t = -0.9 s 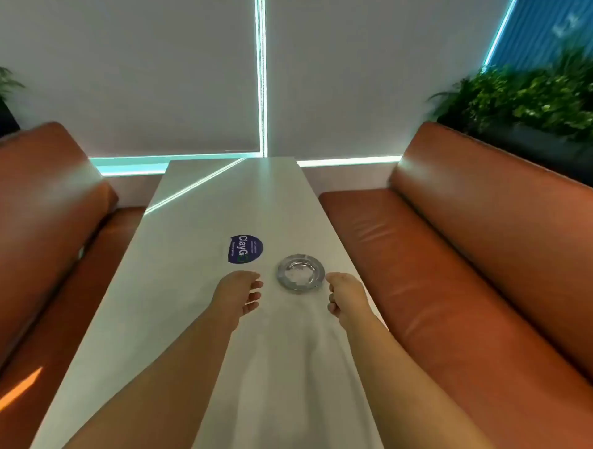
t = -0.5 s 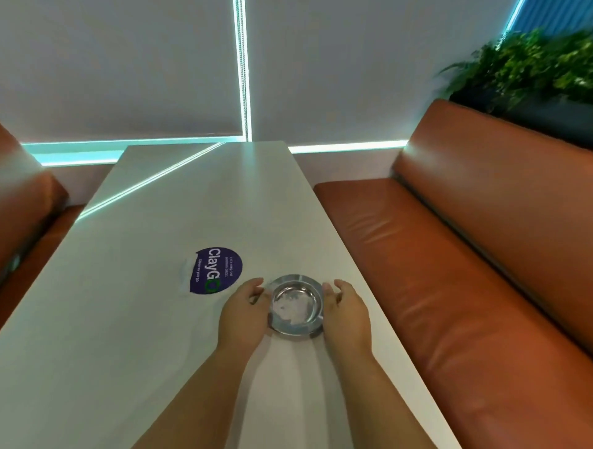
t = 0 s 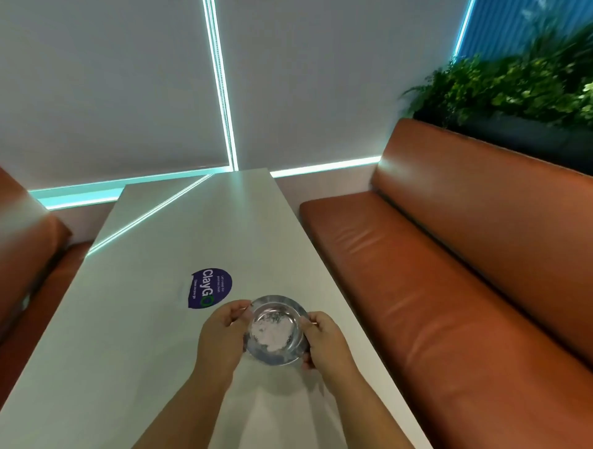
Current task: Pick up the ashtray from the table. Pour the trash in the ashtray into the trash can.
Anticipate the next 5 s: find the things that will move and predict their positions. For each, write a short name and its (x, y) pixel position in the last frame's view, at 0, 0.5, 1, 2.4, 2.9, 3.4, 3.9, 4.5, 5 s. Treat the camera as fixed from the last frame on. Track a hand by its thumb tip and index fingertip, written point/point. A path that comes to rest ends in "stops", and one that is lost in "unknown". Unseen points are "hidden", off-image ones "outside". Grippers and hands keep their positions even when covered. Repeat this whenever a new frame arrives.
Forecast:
round metal ashtray: (275, 330) outside hidden outside outside outside outside outside outside
white crumpled tissue scraps: (271, 332) outside hidden outside outside outside outside outside hidden
left hand: (250, 312)/(254, 305) outside unknown
right hand: (302, 318)/(296, 326) outside unknown

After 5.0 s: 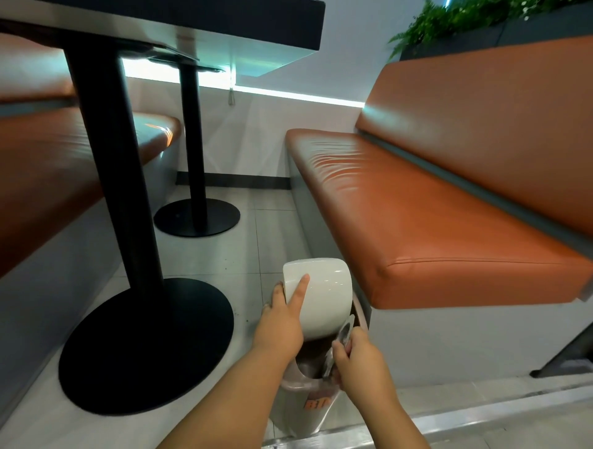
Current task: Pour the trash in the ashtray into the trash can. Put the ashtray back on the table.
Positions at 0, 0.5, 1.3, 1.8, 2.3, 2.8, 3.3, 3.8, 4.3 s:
round metal ashtray: (339, 345) (351, 338) (338, 344) (326, 350) (339, 331) (357, 332) (375, 241) outside outside
white trash can swing lid: (319, 297) (318, 299) (317, 300) (319, 294) (318, 297) (319, 328) (337, 330) hidden hidden
left hand: (295, 325)/(300, 270) (293, 326)/(299, 270) (294, 327)/(299, 271) (299, 324)/(302, 272) (302, 323)/(303, 270) (325, 285)/(304, 268) (352, 231)/(351, 230) outside outside
right hand: (338, 338)/(349, 352) (338, 360)/(346, 374) (331, 383)/(333, 380) (330, 382)/(337, 376) (337, 364)/(336, 370) (368, 349)/(366, 340) (404, 245)/(398, 252) outside outside

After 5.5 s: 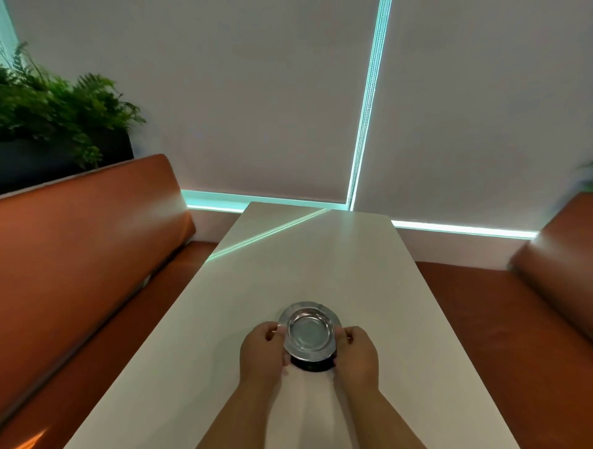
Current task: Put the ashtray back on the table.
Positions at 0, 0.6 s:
left hand: (280, 327)/(287, 335) (284, 332)/(284, 353)

